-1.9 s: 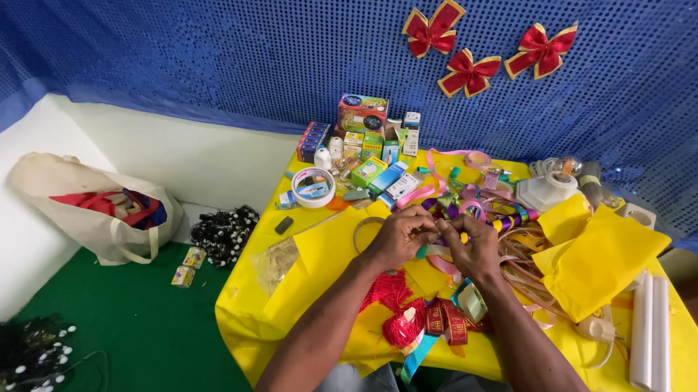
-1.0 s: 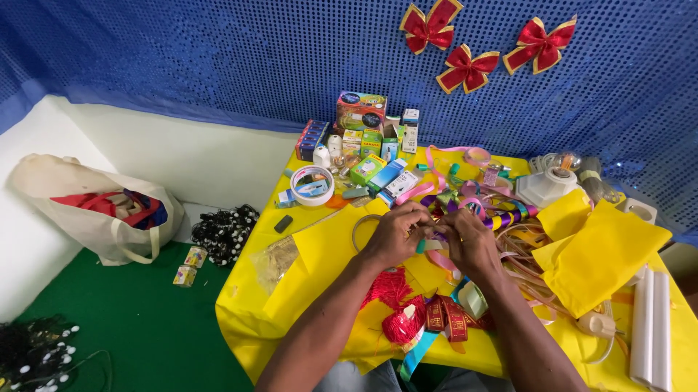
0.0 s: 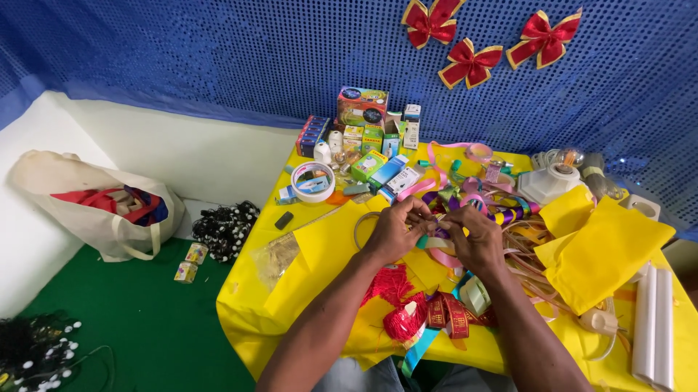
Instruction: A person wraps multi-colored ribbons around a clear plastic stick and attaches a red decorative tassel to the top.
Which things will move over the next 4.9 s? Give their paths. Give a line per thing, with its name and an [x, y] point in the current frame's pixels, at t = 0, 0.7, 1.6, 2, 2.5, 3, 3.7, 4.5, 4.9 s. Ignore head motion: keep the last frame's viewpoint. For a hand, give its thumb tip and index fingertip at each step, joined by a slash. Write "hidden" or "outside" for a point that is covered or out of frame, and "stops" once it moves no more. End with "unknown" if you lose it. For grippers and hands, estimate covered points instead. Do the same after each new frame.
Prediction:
purple and yellow ribbon-wrapped stick: [501, 218] [501, 218] [501, 218] [501, 218] [501, 218] [501, 218] [503, 212] [478, 196] [477, 181]
green bulb socket with wires: [423, 241] [422, 240] [420, 229] [413, 218] hidden hidden [407, 210] [391, 174] [402, 170]
left hand: [435, 224]/[427, 214] [437, 224]/[431, 220] [430, 217]/[429, 213] [426, 216]/[426, 213] [430, 216]/[429, 214] [430, 218]/[430, 215] [425, 208]/[428, 202] [415, 165]/[414, 164] [415, 173]/[401, 157]
right hand: [445, 220]/[442, 222] [446, 219]/[438, 208] [470, 201]/[461, 196] [467, 197]/[460, 196] outside [604, 330]/[590, 314] [445, 230]/[434, 217] [439, 200]/[433, 183] [441, 186]/[431, 176]

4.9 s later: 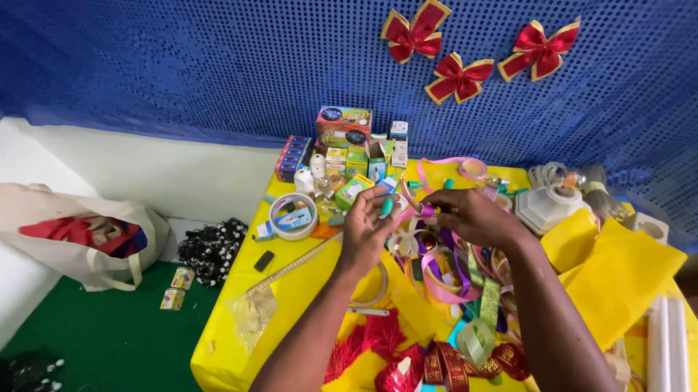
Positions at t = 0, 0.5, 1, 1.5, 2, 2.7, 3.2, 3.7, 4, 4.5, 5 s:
purple and yellow ribbon-wrapped stick: [469, 216] [470, 217] [467, 221] [466, 222] [462, 222] [460, 222] [453, 215] [450, 217] [450, 215] stops
green bulb socket with wires: [386, 207] [387, 205] [382, 211] [387, 215] [382, 213] [377, 208] [369, 205] [369, 206] [373, 205] [374, 207] [377, 201]
left hand: [400, 212]/[386, 190] [417, 231]/[385, 195] [413, 224]/[393, 202] [423, 225]/[411, 210] [413, 226]/[397, 204] [405, 222]/[387, 198] [389, 214]/[375, 193] [382, 213]/[375, 197] [397, 215]/[384, 191] [390, 211]/[386, 201] [387, 212]/[379, 202]
right hand: [431, 221]/[419, 209] [427, 224]/[419, 207] [421, 229]/[414, 207] [430, 229]/[424, 209] [441, 228]/[435, 212] [425, 229]/[421, 196] [414, 220]/[408, 202] [418, 217]/[415, 202] [420, 215]/[416, 199] [425, 214]/[419, 190] [426, 210]/[424, 182]

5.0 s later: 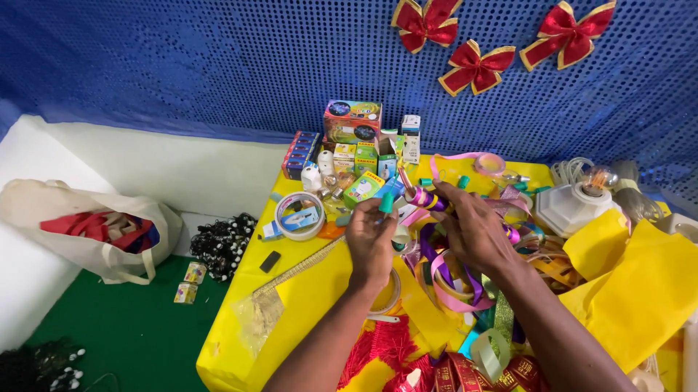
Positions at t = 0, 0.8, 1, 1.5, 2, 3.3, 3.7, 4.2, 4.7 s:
purple and yellow ribbon-wrapped stick: [462, 216] [457, 222] [454, 227] [455, 231] [460, 230] [457, 228] [457, 227] [467, 228] [460, 230]
pale cream satin ribbon: [401, 235] [415, 203] [404, 206] [411, 208] [418, 207] [438, 202] [460, 188] [437, 196] [435, 196]
left hand: [397, 214]/[388, 204] [415, 225]/[400, 202] [414, 226]/[401, 202] [421, 227]/[414, 209] [420, 228]/[417, 214] [415, 220]/[414, 209] [409, 220]/[404, 206] [416, 226]/[409, 205] [390, 206]/[399, 199]
right hand: [438, 213]/[437, 183] [426, 222]/[437, 189] [418, 228]/[425, 198] [418, 237]/[422, 198] [439, 208]/[436, 176] [448, 203]/[455, 174] [471, 185]/[481, 163] [433, 220]/[429, 201] [431, 237]/[422, 213]

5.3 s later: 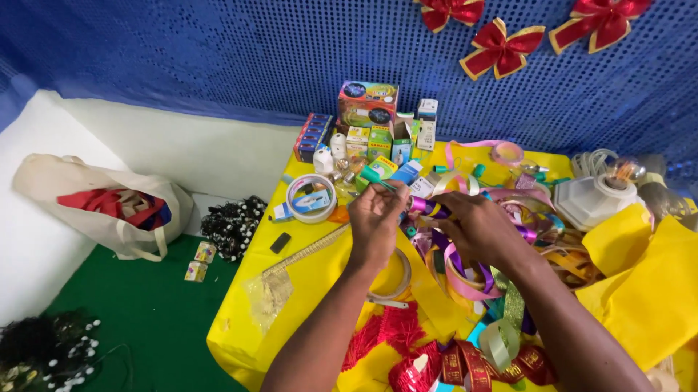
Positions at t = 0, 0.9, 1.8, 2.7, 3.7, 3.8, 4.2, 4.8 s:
purple and yellow ribbon-wrapped stick: [471, 220] [477, 217] [491, 213] [488, 211] [480, 218] [479, 217] [480, 216] [462, 199]
green bulb socket with wires: [371, 174] [376, 185] [372, 189] [373, 192] [379, 190] [382, 192] [387, 186] [368, 162]
left hand: [408, 191]/[405, 188] [399, 198]/[398, 195] [407, 198]/[407, 193] [405, 194]/[399, 192] [402, 194]/[397, 193] [405, 196]/[402, 194] [425, 209]/[412, 188] [389, 182]/[385, 170]
right hand: [438, 227]/[435, 204] [435, 220]/[434, 200] [439, 214]/[437, 193] [439, 210]/[436, 197] [432, 216]/[433, 196] [433, 216]/[431, 196] [440, 217]/[436, 190] [454, 216]/[448, 192]

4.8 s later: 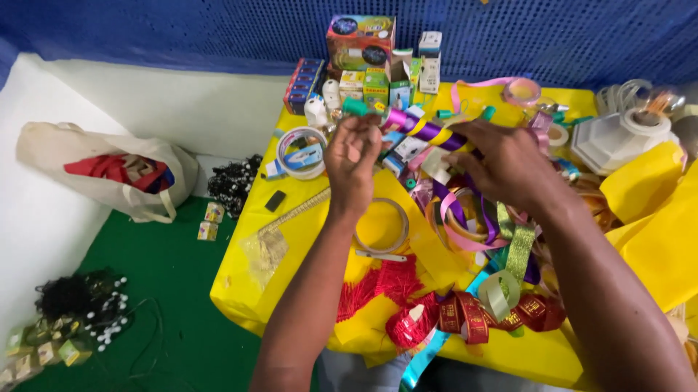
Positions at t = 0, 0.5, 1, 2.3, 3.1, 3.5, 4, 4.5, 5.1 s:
purple and yellow ribbon-wrapped stick: [464, 145] [487, 120] [486, 131] [477, 143] [483, 134] [491, 127] [481, 127] [460, 150] [457, 161]
green bulb socket with wires: [356, 107] [393, 68] [392, 79] [382, 103] [392, 87] [407, 76] [404, 79] [389, 102] [389, 111]
clear candle light bulb: [342, 114] [342, 114] hidden hidden [337, 23] [350, 61] [370, 74] [360, 79] [370, 94]
left hand: [380, 129]/[376, 116] [342, 117]/[343, 110] [361, 131]/[359, 121] [339, 151]/[357, 118] [316, 34]/[324, 47] [317, 52]/[345, 63] [393, 62]/[384, 74] [394, 108]/[378, 91] [392, 122]/[382, 109]
right hand: [454, 163]/[448, 137] [478, 139]/[486, 119] [472, 148]/[486, 134] [478, 154]/[472, 134] [480, 150]/[477, 127] [494, 149]/[487, 121] [488, 148]/[481, 121] [462, 170]/[460, 150] [438, 173]/[443, 149]

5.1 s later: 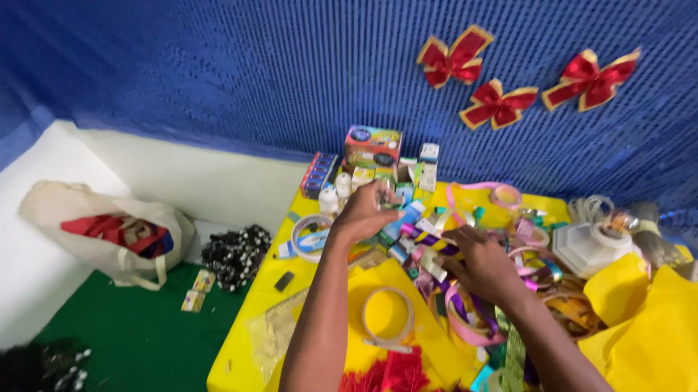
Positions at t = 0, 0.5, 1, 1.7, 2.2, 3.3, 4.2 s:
purple and yellow ribbon-wrapped stick: [458, 253] [481, 259] stops
clear candle light bulb: [385, 193] [383, 186] [386, 180] [402, 178] [396, 180] stops
left hand: [400, 214]/[391, 201] [405, 198]/[391, 196] [407, 185]/[398, 170] [411, 194]/[403, 174] [409, 188]/[397, 169] [398, 184]/[401, 172] [409, 189]/[407, 167]
right hand: [440, 262]/[443, 240] [398, 225]/[403, 210] [395, 224]/[396, 208] [397, 219]/[399, 206] stops

